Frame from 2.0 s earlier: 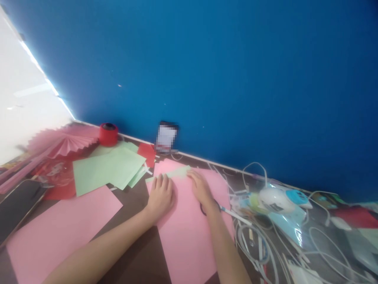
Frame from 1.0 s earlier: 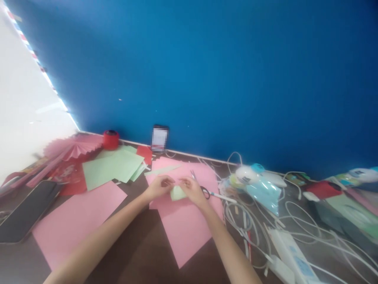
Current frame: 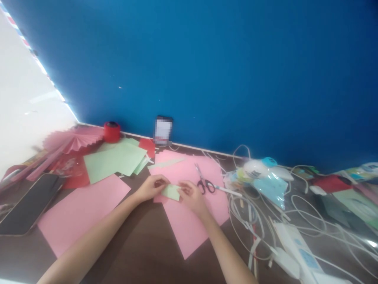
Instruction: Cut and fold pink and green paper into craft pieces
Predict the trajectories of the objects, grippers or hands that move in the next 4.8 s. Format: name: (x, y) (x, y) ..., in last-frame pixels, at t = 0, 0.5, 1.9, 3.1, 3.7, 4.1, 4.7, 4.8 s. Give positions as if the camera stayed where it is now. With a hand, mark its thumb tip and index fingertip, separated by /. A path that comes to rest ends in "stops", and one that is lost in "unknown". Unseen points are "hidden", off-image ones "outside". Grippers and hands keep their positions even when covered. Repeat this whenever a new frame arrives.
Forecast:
small folded green paper: (171, 192) (172, 189) (173, 187) (172, 187) (173, 187) (173, 184) (170, 183) (170, 183)
right hand: (179, 187)/(178, 182) (177, 196)/(173, 196) (176, 187)/(179, 192) (173, 189)/(178, 185) (181, 189)/(180, 184) (179, 187)/(179, 187) (182, 187)/(180, 187) (181, 189)/(182, 183)

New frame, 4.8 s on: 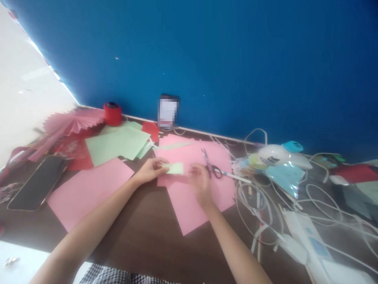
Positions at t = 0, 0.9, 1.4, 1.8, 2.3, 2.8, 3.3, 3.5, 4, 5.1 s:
left hand: (169, 169)/(170, 165) (172, 175)/(174, 174) (173, 175)/(175, 170) (176, 171)/(175, 169) (175, 172)/(176, 164) (173, 171)/(176, 170) (177, 174)/(178, 172) (176, 171)/(176, 170) stops
right hand: (187, 174)/(187, 168) (181, 176)/(180, 178) (182, 174)/(182, 176) (183, 173)/(182, 176) (183, 176)/(181, 173) (181, 177)/(180, 176) (182, 176)/(183, 174) (183, 174)/(189, 167) (184, 172)/(190, 168) (184, 171)/(186, 164)

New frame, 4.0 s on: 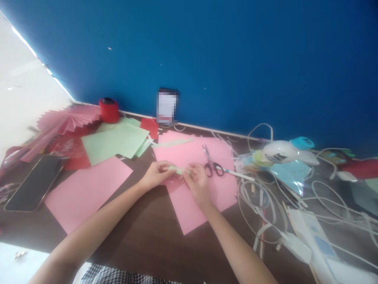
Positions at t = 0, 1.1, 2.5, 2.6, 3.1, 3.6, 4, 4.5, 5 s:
small folded green paper: (178, 170) (180, 170) (183, 173) (184, 173) (177, 173) (177, 174) (178, 175) (176, 176) (178, 180)
left hand: (177, 170)/(176, 169) (175, 169)/(176, 167) (180, 175)/(177, 179) (180, 175)/(177, 179) (177, 172)/(170, 178) (178, 173)/(179, 178) (173, 166)/(175, 170) (176, 173)/(178, 173) (170, 176)/(173, 179)
right hand: (184, 171)/(190, 166) (185, 170)/(186, 161) (183, 172)/(186, 181) (182, 173)/(185, 181) (183, 177)/(182, 171) (182, 177)/(180, 179) (187, 176)/(185, 179) (183, 176)/(180, 178) (186, 176)/(186, 181)

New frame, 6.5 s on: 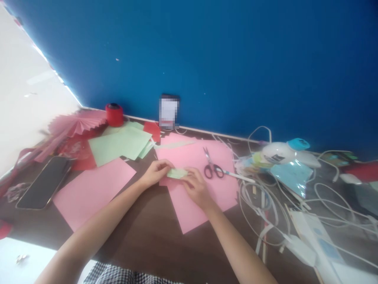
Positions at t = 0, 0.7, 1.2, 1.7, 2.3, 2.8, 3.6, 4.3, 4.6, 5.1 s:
small folded green paper: (177, 174) (179, 170) (181, 168) (179, 174) (179, 181) (179, 176) (186, 178) (180, 170) (181, 169) (184, 171)
left hand: (171, 167)/(174, 169) (172, 171)/(177, 167) (175, 172)/(177, 168) (176, 177)/(181, 172) (176, 178)/(179, 180) (172, 171)/(175, 172) (168, 172)/(172, 175) (173, 168)/(177, 163) (172, 167)/(176, 167) (176, 173)/(179, 172)
right hand: (184, 181)/(180, 181) (186, 179)/(182, 178) (185, 179)/(181, 175) (186, 178)/(182, 176) (183, 179)/(183, 182) (187, 175)/(185, 174) (194, 174)/(193, 178) (187, 178)/(184, 174) (189, 179)/(183, 177) (191, 173)/(191, 169)

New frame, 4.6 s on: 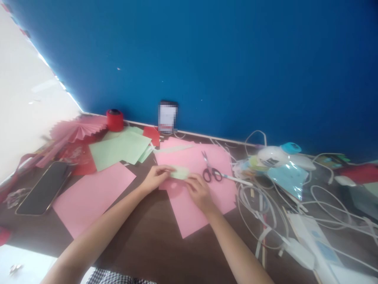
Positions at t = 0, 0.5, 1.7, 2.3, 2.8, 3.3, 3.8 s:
small folded green paper: (180, 173) (183, 175) (169, 164) (165, 159) (167, 161) (168, 163) (169, 163)
black-handled scissors: (210, 170) (210, 170) (210, 171) (189, 177) (179, 184) stops
left hand: (171, 171)/(175, 171) (175, 177)/(178, 175) (168, 166)/(167, 159) (165, 163)/(164, 156) (168, 166)/(168, 158) stops
right hand: (188, 183)/(182, 181) (189, 177)/(190, 172) (212, 175)/(216, 176) (190, 177)/(189, 184) (179, 184)/(176, 191) stops

